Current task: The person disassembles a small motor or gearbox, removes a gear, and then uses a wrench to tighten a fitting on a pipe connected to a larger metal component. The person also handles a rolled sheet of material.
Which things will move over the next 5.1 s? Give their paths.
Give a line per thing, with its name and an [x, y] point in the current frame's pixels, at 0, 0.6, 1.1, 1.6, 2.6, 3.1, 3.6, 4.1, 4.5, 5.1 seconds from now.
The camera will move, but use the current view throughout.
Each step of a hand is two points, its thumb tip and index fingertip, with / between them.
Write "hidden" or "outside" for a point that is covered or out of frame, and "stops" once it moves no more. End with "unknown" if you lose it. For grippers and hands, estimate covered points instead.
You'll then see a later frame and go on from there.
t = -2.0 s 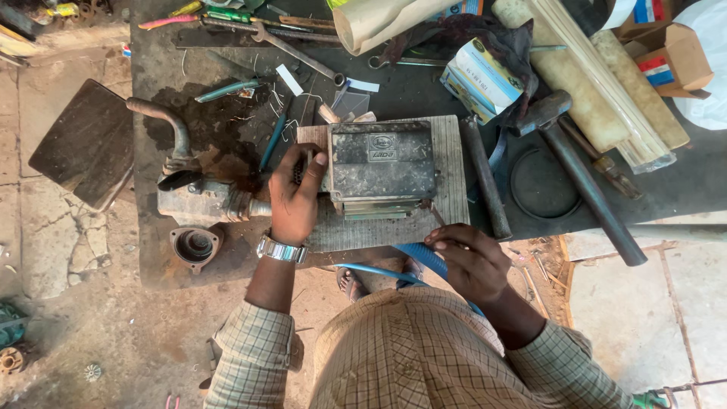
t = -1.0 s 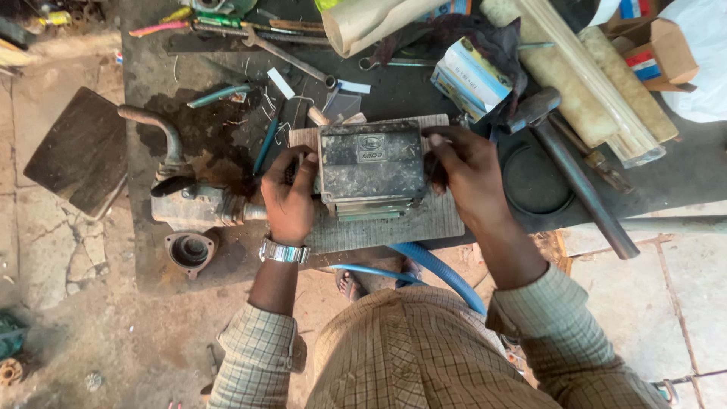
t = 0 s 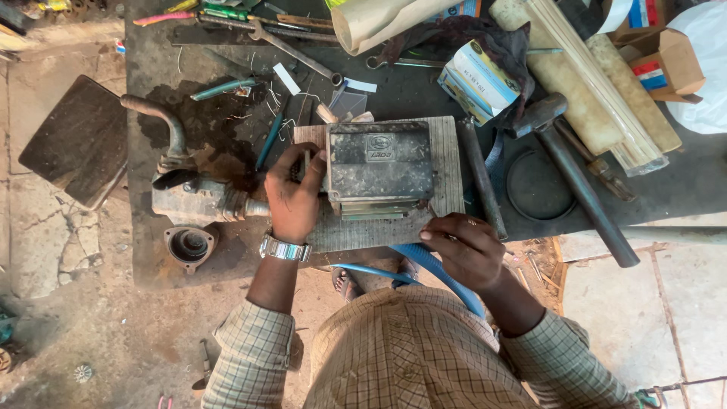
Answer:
small metal wrench: [438, 222] [487, 187] [452, 119] [433, 98] [437, 117] [439, 109] [467, 112] [434, 166] [423, 154] [432, 161]
left hand: [322, 154]/[318, 150] [312, 159]/[315, 150] [302, 155]/[309, 151] [304, 153]/[304, 148] [303, 151]/[302, 146] [308, 152]/[301, 143] [303, 153]/[301, 151] [310, 155]/[305, 150] stops
right hand: [424, 237]/[426, 235] [507, 180]/[494, 167] [446, 123]/[457, 78] [421, 99]/[413, 70] [426, 119]/[425, 107] [425, 105]/[416, 100] [476, 90]/[461, 94] [432, 173]/[433, 162] [427, 162]/[421, 147] [431, 164]/[430, 157]

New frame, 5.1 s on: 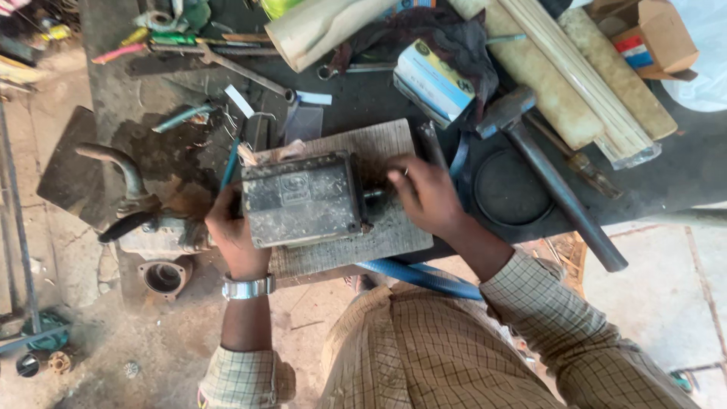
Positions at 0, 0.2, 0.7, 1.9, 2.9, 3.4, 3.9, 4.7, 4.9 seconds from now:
small metal wrench: [394, 173] [387, 189] [373, 171] [382, 179] [397, 155] [386, 184] [371, 157] [387, 181] [382, 181]
right hand: [392, 176]/[392, 168] [389, 194]/[391, 186] [377, 178]/[375, 171] [379, 183]/[378, 179] [402, 144]/[400, 141] [396, 184]/[395, 178] [371, 149]/[367, 142] [390, 183]/[389, 178] [386, 184]/[386, 178]

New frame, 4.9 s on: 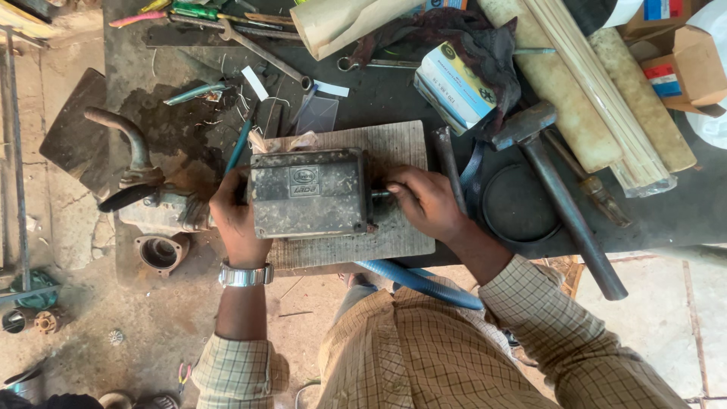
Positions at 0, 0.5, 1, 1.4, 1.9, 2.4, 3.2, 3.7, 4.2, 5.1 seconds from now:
small metal wrench: [386, 183] [381, 142] [400, 170] [386, 174] [389, 174] [380, 176] [406, 191] [404, 184] [400, 163] [468, 159]
left hand: [260, 176]/[263, 180] [263, 178]/[263, 174] [261, 179]/[260, 175] [262, 178]/[264, 175] [263, 177]/[264, 177] [261, 179]/[263, 177] [261, 177]/[261, 187] [263, 179]/[263, 177] [266, 175]/[263, 167] [275, 196]/[275, 192]
right hand: [390, 186]/[391, 181] [374, 142]/[375, 141] [397, 169]/[399, 163] [394, 176]/[391, 164] [390, 178]/[381, 151] [389, 185]/[375, 155] [399, 191]/[397, 173] [401, 189]/[397, 172] [398, 162]/[396, 147] [462, 169]/[460, 148]

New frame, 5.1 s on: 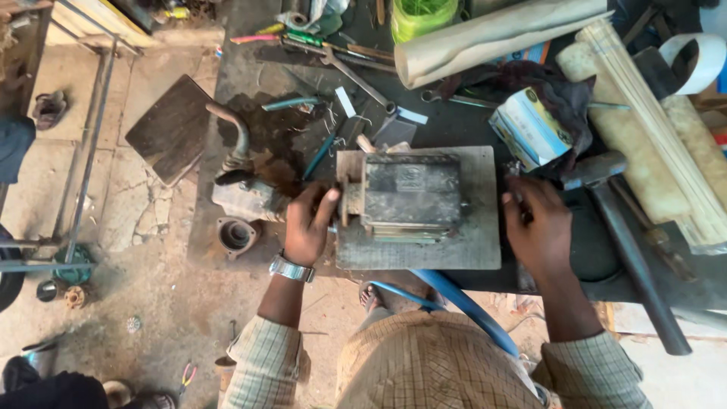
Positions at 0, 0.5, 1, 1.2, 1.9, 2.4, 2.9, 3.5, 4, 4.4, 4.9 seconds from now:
small metal wrench: [515, 187] [460, 208] hidden hidden hidden hidden hidden hidden hidden hidden hidden
hammer with dark metal handle: [626, 243] [626, 243] [626, 243] [589, 243] [616, 225] [458, 343] [453, 328] [477, 319] [487, 289] [484, 280] [469, 264]
left hand: [331, 196]/[329, 194] [316, 191]/[317, 202] [315, 179]/[314, 202] [304, 211]/[305, 193] [302, 204]/[304, 198] [347, 270]/[361, 189] [406, 226]/[417, 184] [405, 227]/[448, 150] [395, 230]/[392, 136] [389, 227]/[394, 135] [389, 225]/[398, 133]
right hand: [508, 195]/[509, 177] [456, 204]/[448, 196] [501, 194]/[496, 207] [558, 212]/[589, 200] [597, 225]/[618, 219] [470, 280]/[452, 283] [458, 263]/[446, 245] [482, 251]/[460, 240] [478, 212]/[457, 204] [480, 201]/[455, 207] [454, 186]/[434, 202]

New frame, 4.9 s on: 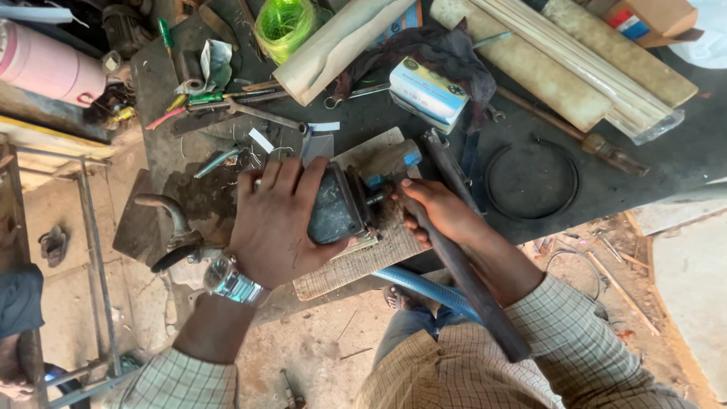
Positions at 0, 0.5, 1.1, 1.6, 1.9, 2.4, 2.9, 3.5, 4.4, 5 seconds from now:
hammer with dark metal handle: [446, 248] [445, 251] [449, 356] outside outside [317, 383] [251, 172] [237, 201] [249, 196] [260, 195]
left hand: [349, 244]/[319, 158] [350, 234]/[314, 149] [307, 292]/[307, 290] [330, 286]/[345, 276] [329, 297]/[342, 288] [335, 292]/[340, 287] [327, 293]/[325, 311] [313, 295]/[316, 310] [314, 291]/[317, 308] [308, 291]/[313, 303]
right hand: [406, 179]/[396, 200] [411, 185]/[400, 200] [432, 352]/[445, 325] [333, 378]/[306, 356] [332, 367]/[310, 346] [317, 389]/[312, 347] [236, 194]/[261, 172] [217, 214]/[238, 198] [233, 205]/[253, 196] [239, 199]/[263, 187]

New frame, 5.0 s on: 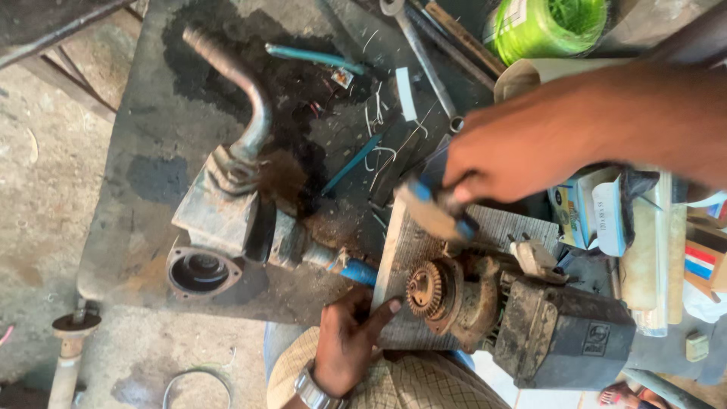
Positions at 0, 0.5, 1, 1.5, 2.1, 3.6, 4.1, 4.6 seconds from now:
hammer with dark metal handle: [457, 199] [485, 194] [476, 401] [439, 365] outside [566, 296] stops
left hand: [395, 305]/[381, 313] [399, 304]/[381, 311] [384, 268]/[384, 281] [364, 245]/[382, 252] [473, 296]/[483, 252] [394, 228]/[391, 218] [628, 328]/[673, 306] [625, 315]/[643, 285]
right hand: [461, 203]/[485, 203] [515, 199]/[515, 194] outside/[456, 363] [419, 367]/[430, 321] [517, 366]/[533, 341] [564, 293]/[563, 285] [526, 265]/[524, 260] [521, 279]/[529, 274]

